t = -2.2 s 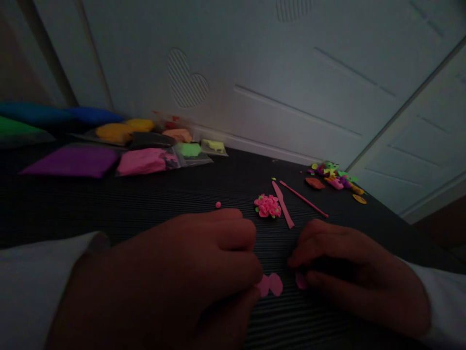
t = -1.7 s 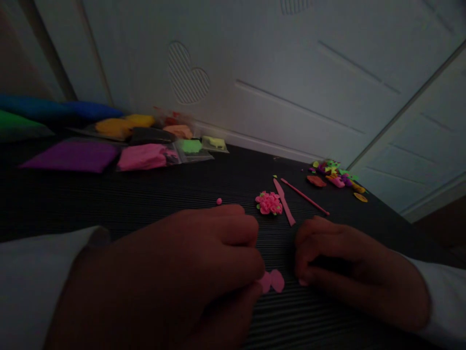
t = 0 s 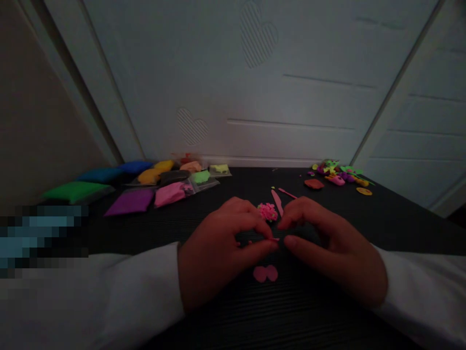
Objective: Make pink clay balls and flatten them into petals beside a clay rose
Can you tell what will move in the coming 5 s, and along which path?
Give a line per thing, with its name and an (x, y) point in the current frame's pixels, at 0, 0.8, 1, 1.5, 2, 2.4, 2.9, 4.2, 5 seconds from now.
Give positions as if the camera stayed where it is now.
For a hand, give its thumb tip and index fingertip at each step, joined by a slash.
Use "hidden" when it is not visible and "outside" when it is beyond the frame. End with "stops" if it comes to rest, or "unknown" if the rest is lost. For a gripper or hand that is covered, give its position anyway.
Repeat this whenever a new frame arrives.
flat pink clay petal: (275, 239) (275, 247) (275, 246) (278, 236) (279, 235) (278, 236) (277, 235) (284, 270) (283, 272)
left hand: (275, 246)/(272, 244) (275, 251)/(273, 250) (275, 251)/(274, 250) (272, 239)/(273, 241) (276, 240)/(275, 233) (275, 240)/(276, 238) (271, 242)/(272, 240) (260, 251)/(266, 258) (262, 253)/(273, 261)
right hand: (286, 240)/(281, 232) (281, 248)/(279, 242) (280, 249)/(278, 246) (285, 239)/(280, 236) (282, 242)/(282, 242) (283, 243)/(281, 243) (283, 241)/(282, 242) (290, 267)/(292, 270) (289, 270)/(291, 275)

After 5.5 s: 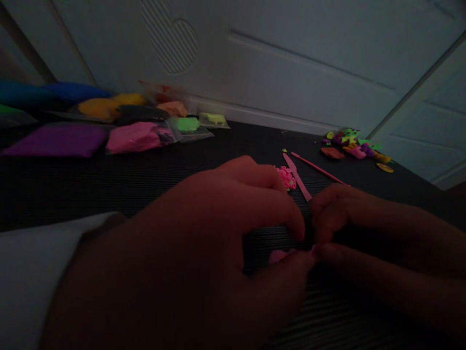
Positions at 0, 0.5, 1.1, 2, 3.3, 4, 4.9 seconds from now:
flat pink clay petal: (315, 250) (313, 244) (309, 241) (310, 238) (308, 229) (314, 227) (315, 252)
left hand: (307, 250)/(313, 252) (303, 253)/(306, 256) (302, 250)/(305, 250) (297, 244)/(304, 248) (305, 241)/(302, 239) (308, 240)/(312, 233) (304, 234)/(304, 239)
right hand: (320, 257)/(320, 261) (320, 262)/(321, 262) (312, 256)/(316, 259) (314, 256)/(316, 247) (322, 236)/(321, 236) (324, 240)/(325, 242) (327, 255)/(329, 260)

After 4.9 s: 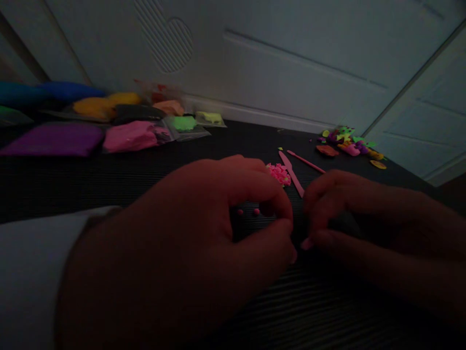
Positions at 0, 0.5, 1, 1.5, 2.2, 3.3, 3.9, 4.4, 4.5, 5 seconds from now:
flat pink clay petal: (307, 243) (304, 253) (302, 237) (302, 225) (298, 224) (298, 217) (300, 211) stops
left hand: (295, 226)/(296, 231) (294, 221)/(297, 239) (306, 254)/(298, 240) (295, 240)/(296, 234) (293, 237)/(291, 230) (297, 236)/(294, 226) (296, 222)/(294, 227) (294, 224)/(292, 223) (294, 221)/(293, 225) (300, 216)/(294, 220)
right hand: (318, 246)/(319, 250) (314, 249)/(312, 254) (312, 247)/(311, 245) (316, 245)/(305, 228) (309, 240)/(317, 242) (304, 231)/(304, 227) (306, 224)/(299, 213) (306, 220)/(304, 221) (305, 222)/(301, 220) (308, 219)/(299, 212)

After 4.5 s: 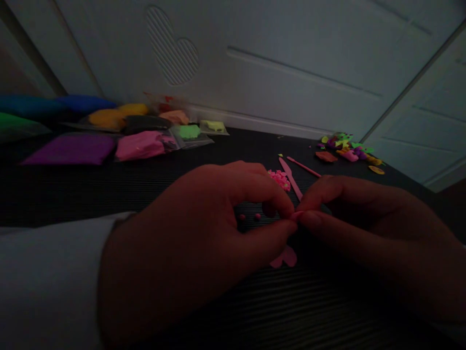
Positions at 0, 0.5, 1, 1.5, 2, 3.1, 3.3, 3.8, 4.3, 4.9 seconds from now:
flat pink clay petal: (296, 215) (298, 213) (297, 214) (296, 213) (296, 218) (308, 240) (309, 252) (304, 252) stops
left hand: (293, 225)/(293, 229) (298, 221)/(293, 225) (295, 222)/(290, 224) (295, 224)/(293, 228) (298, 222)/(291, 230) (282, 224)/(287, 229) (284, 235)/(292, 244) (289, 247)/(287, 252) (288, 243)/(288, 249) (279, 254)/(274, 273)
right hand: (304, 226)/(300, 225) (306, 223)/(298, 217) (298, 228)/(297, 225) (297, 225)/(297, 224) (303, 232)/(298, 222) (312, 233)/(314, 240) (315, 243)/(318, 247) (306, 241)/(320, 253) (304, 248)/(316, 255) (306, 247)/(320, 254)

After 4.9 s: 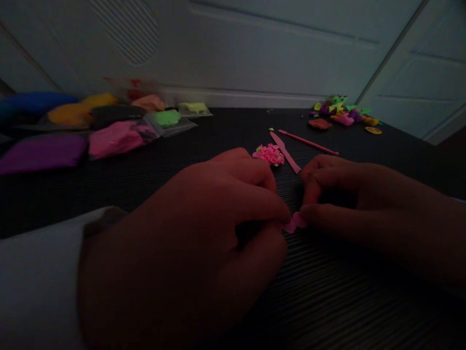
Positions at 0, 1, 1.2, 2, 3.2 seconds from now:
left hand: (274, 223)/(272, 242) (284, 230)/(286, 255) (284, 223)/(284, 257) (243, 200)/(262, 211) (247, 185)/(244, 190)
right hand: (302, 214)/(316, 218) (302, 213)/(317, 218) (313, 207)/(327, 216) (338, 231)/(322, 239) (321, 188)/(305, 191)

